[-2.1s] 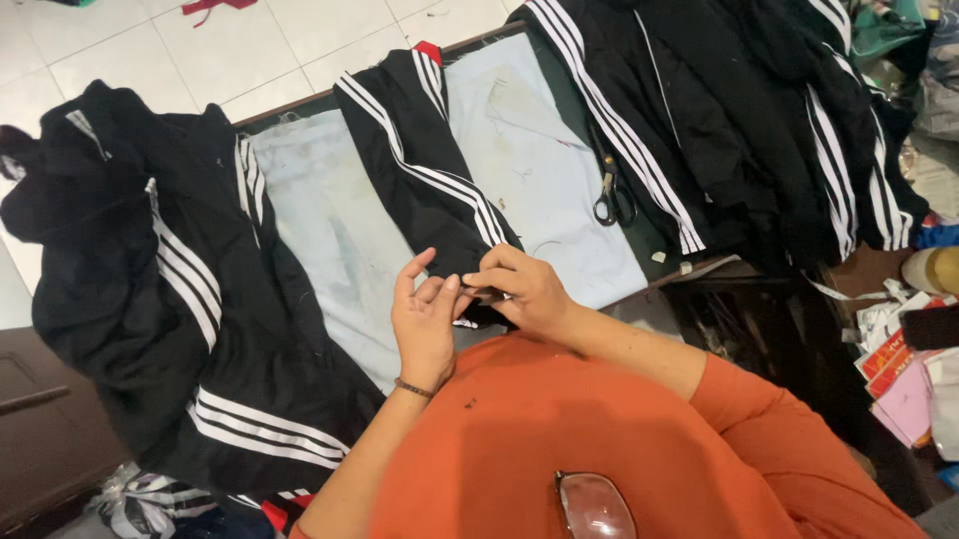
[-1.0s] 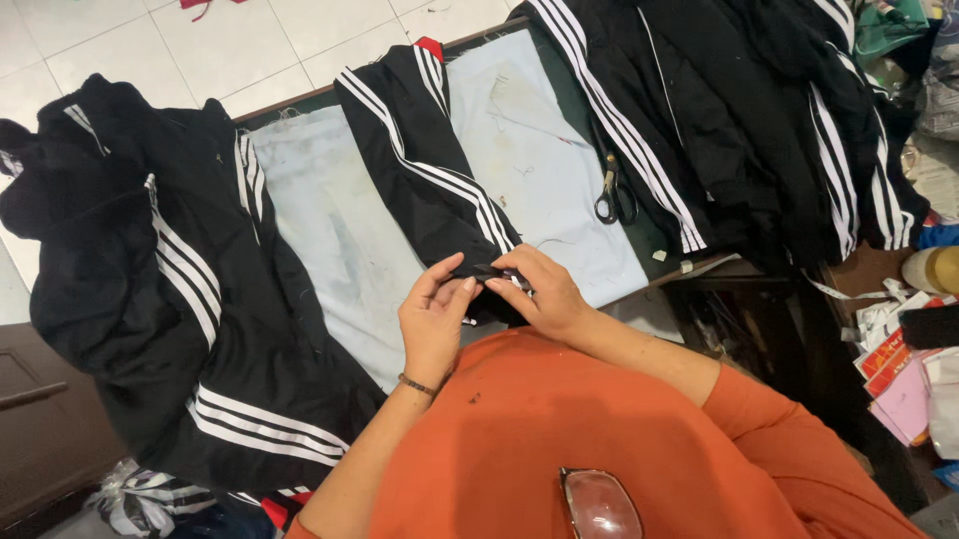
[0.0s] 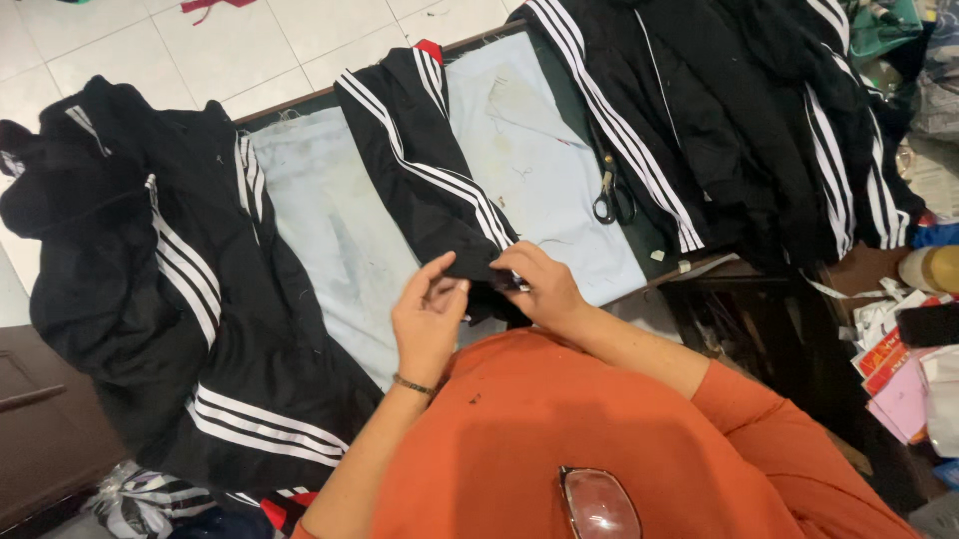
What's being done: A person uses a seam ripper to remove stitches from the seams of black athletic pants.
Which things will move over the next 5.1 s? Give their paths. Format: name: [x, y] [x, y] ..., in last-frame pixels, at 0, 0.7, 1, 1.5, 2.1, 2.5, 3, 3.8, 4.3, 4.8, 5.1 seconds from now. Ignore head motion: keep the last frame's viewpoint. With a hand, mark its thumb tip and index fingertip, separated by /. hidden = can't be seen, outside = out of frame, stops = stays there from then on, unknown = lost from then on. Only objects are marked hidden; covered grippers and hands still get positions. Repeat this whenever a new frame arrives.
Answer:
black track pants with white stripes: [437, 198] [450, 205] [449, 204] [439, 198] [500, 214] [482, 256] [479, 248] [500, 221] [511, 208] [494, 225] [505, 245]
small metal seam ripper: [517, 281] [586, 226] [577, 225] [523, 280] [564, 278] [593, 277] hidden hidden hidden hidden hidden
left hand: [461, 287]/[446, 253] [449, 287]/[442, 280] [442, 279]/[440, 275] [480, 296]/[474, 284] [502, 240]/[489, 213] [467, 317]/[453, 327] [400, 291]/[398, 285] [472, 77]/[483, 69] [476, 83]/[470, 82] [421, 195]/[397, 206] [457, 269]/[432, 291]
right hand: [493, 282]/[495, 266] [548, 231]/[553, 232] [541, 224]/[544, 229] [497, 330]/[482, 260] [573, 353]/[558, 327] [549, 299]/[560, 287] [574, 196]/[581, 201] [569, 233]/[575, 249] [584, 246]/[582, 255] [548, 271]/[545, 273] [607, 217]/[586, 208]

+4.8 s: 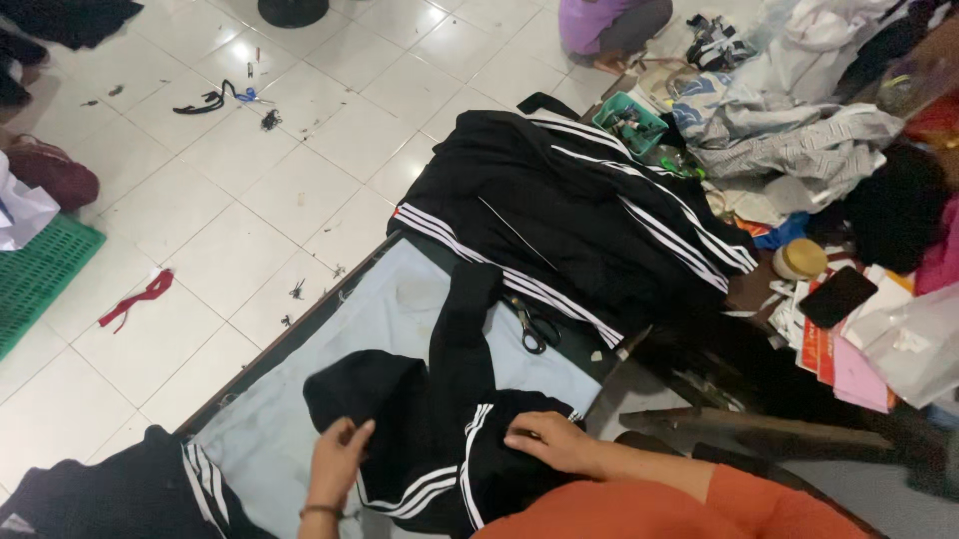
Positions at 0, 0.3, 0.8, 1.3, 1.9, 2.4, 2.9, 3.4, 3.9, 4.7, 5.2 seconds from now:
black track pants with white stripes: [445, 419] [462, 433] [462, 437] [439, 449] [438, 464] [438, 459] [440, 457] [451, 449] [463, 446] [457, 485] [472, 460]
small metal seam ripper: hidden hidden [476, 466] [470, 450] [458, 478] [452, 497] [447, 516] [458, 500] [465, 498] [498, 453] [457, 511]
left hand: [371, 423]/[353, 445] [431, 479]/[416, 515] [438, 487]/[453, 498] [420, 506]/[439, 505] [411, 512]/[420, 518] [416, 512]/[425, 511] [420, 506]/[420, 519] [418, 515]/outside [427, 523]/[429, 520] [418, 522]/[433, 501] [423, 522]/[440, 515]
right hand: [509, 440]/[508, 440] [526, 386]/[507, 384] [447, 507]/[438, 474] [435, 481]/[438, 480] [453, 500]/[447, 484] [450, 496]/[452, 484] [443, 536]/[441, 515] outside/[425, 517] [448, 524]/[448, 497] [461, 483]/[458, 468] [440, 533]/[433, 514]

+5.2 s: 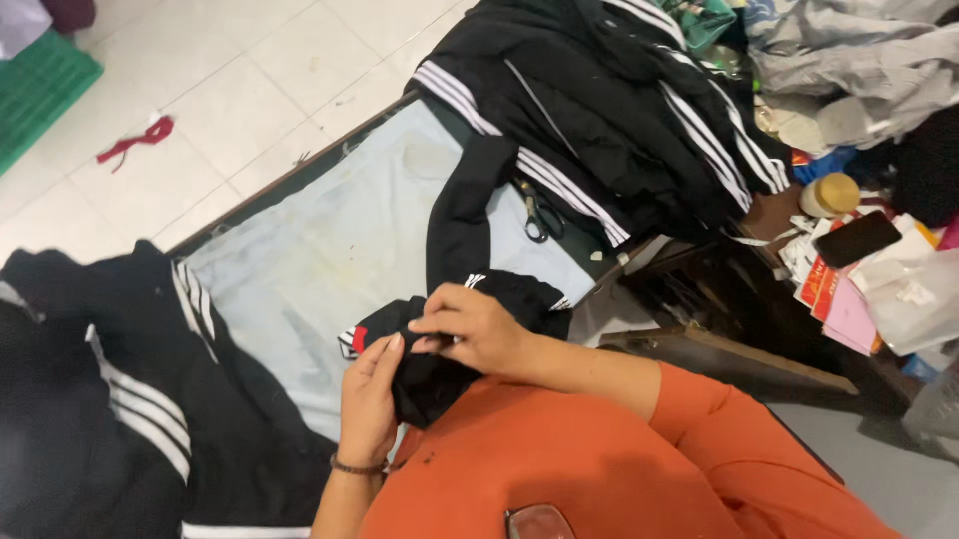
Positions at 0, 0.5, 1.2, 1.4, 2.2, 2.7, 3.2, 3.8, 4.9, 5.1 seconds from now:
black track pants with white stripes: [457, 292] [457, 292] [448, 301] [434, 306] [425, 312] [426, 309] [426, 300] [449, 293] [448, 294] [440, 299]
large black-handled scissors: [533, 210] [533, 210] [533, 210] [533, 210] [533, 210] [533, 210] [533, 210] [533, 205] [535, 260] [454, 283]
small metal seam ripper: [435, 341] [453, 349] [456, 319] [456, 309] [451, 352] [446, 351] [440, 333] [486, 253] stops
left hand: [400, 340]/[418, 339] [415, 342]/[433, 350] [423, 353]/[421, 333] [442, 356]/[428, 333] [405, 345]/[416, 347] [404, 339]/[410, 341] [408, 337]/[416, 335] [366, 363]/[316, 313] [377, 343]/[364, 319] [386, 346]/[383, 332]
right hand: [416, 347]/[412, 327] [437, 336]/[435, 341] [429, 338]/[432, 336] [429, 337]/[433, 333] [436, 363]/[432, 354] [432, 364]/[431, 349] [417, 368]/[410, 324] [537, 219]/[539, 213] [522, 305]/[530, 290] [453, 334]/[471, 312]

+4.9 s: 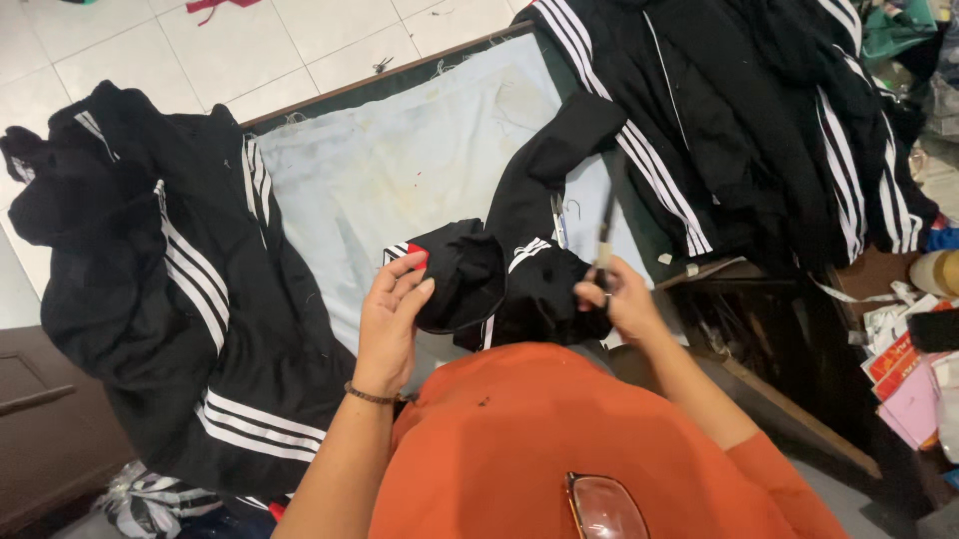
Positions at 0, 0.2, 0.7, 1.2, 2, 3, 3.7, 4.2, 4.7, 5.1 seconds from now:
black track pants with white stripes: [509, 258] [499, 260] [496, 279] [489, 282] [492, 262] [496, 263] [500, 261] [501, 259] [506, 256] [508, 263]
large black-handled scissors: [604, 247] [516, 248] [506, 175] [510, 215] [513, 283] [538, 295] [540, 296] [537, 299] [544, 303] [545, 312]
left hand: [426, 285]/[419, 257] [433, 291]/[433, 275] [404, 328]/[418, 312] [384, 292]/[408, 274] [444, 286]/[414, 263] [463, 289]/[447, 273] [481, 293]/[465, 276] [488, 290]/[472, 271] [500, 297]/[474, 267] [509, 305]/[487, 273]
right hand: [575, 289]/[587, 276] [498, 297]/[522, 280] [486, 221]/[502, 218] [484, 243]/[504, 230] [532, 332]/[564, 296] [554, 336]/[589, 324] [549, 341]/[584, 329] [549, 344]/[580, 334] [554, 355]/[581, 344] [560, 364]/[577, 353]

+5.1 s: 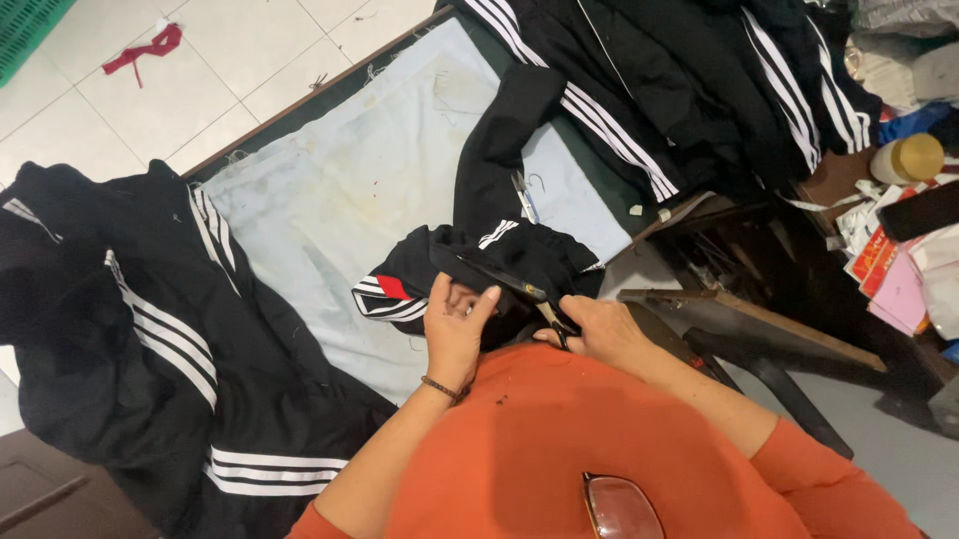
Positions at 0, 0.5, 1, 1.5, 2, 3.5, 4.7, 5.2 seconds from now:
black track pants with white stripes: [482, 252] [483, 252] [469, 257] [455, 275] [453, 270] [485, 255] [471, 249] [471, 242]
large black-handled scissors: [529, 290] [528, 296] [524, 238] [425, 175] [459, 215] [482, 219] [506, 271] [514, 273]
left hand: [493, 293]/[464, 267] [486, 290]/[461, 266] [500, 309]/[480, 282] [441, 290]/[435, 301] [359, 281]/[323, 251] [362, 285]/[369, 271] [436, 267]/[420, 248] [434, 256]/[425, 245]
right hand: [557, 338]/[570, 323] [542, 344]/[568, 331] [506, 294]/[522, 275] [416, 251]/[424, 228] [450, 281]/[456, 251] [476, 274]/[486, 265] [521, 327]/[553, 296] [529, 333]/[560, 303]

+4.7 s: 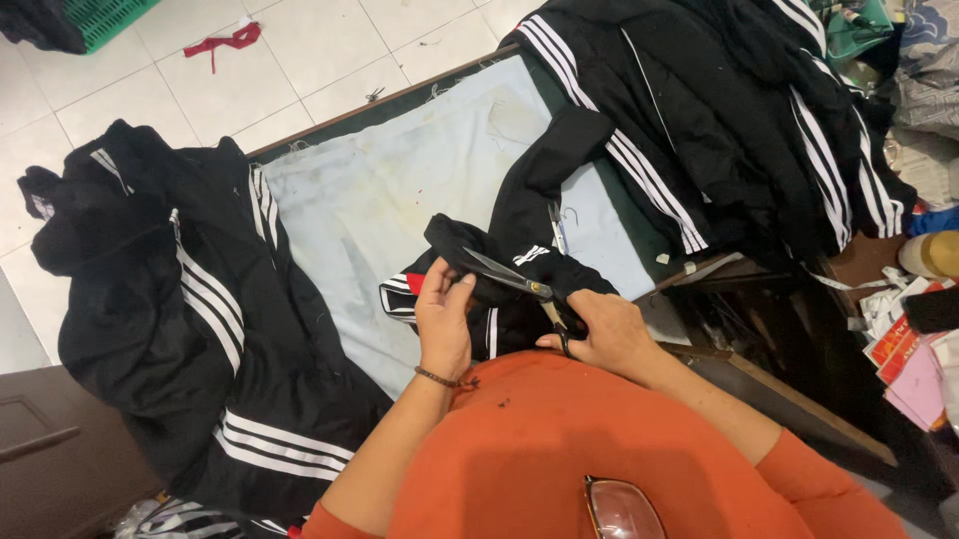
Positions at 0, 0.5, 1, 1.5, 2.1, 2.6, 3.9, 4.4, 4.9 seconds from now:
large black-handled scissors: [535, 289] [543, 291] [544, 295] [550, 301] [553, 306] [555, 303] [559, 312] stops
left hand: [471, 273]/[459, 253] [471, 263]/[464, 251] [500, 278]/[479, 255] [516, 287]/[492, 256] [528, 296]/[499, 257] [503, 277]/[498, 258] [515, 279]/[505, 262] [524, 286]/[505, 260] [527, 294]/[509, 267]
right hand: [542, 345]/[577, 320] [549, 351]/[582, 328] [548, 355]/[585, 335] [545, 357]/[587, 348] [547, 359]/[586, 356] [553, 355]/[590, 355] [573, 369]/[592, 361] stops

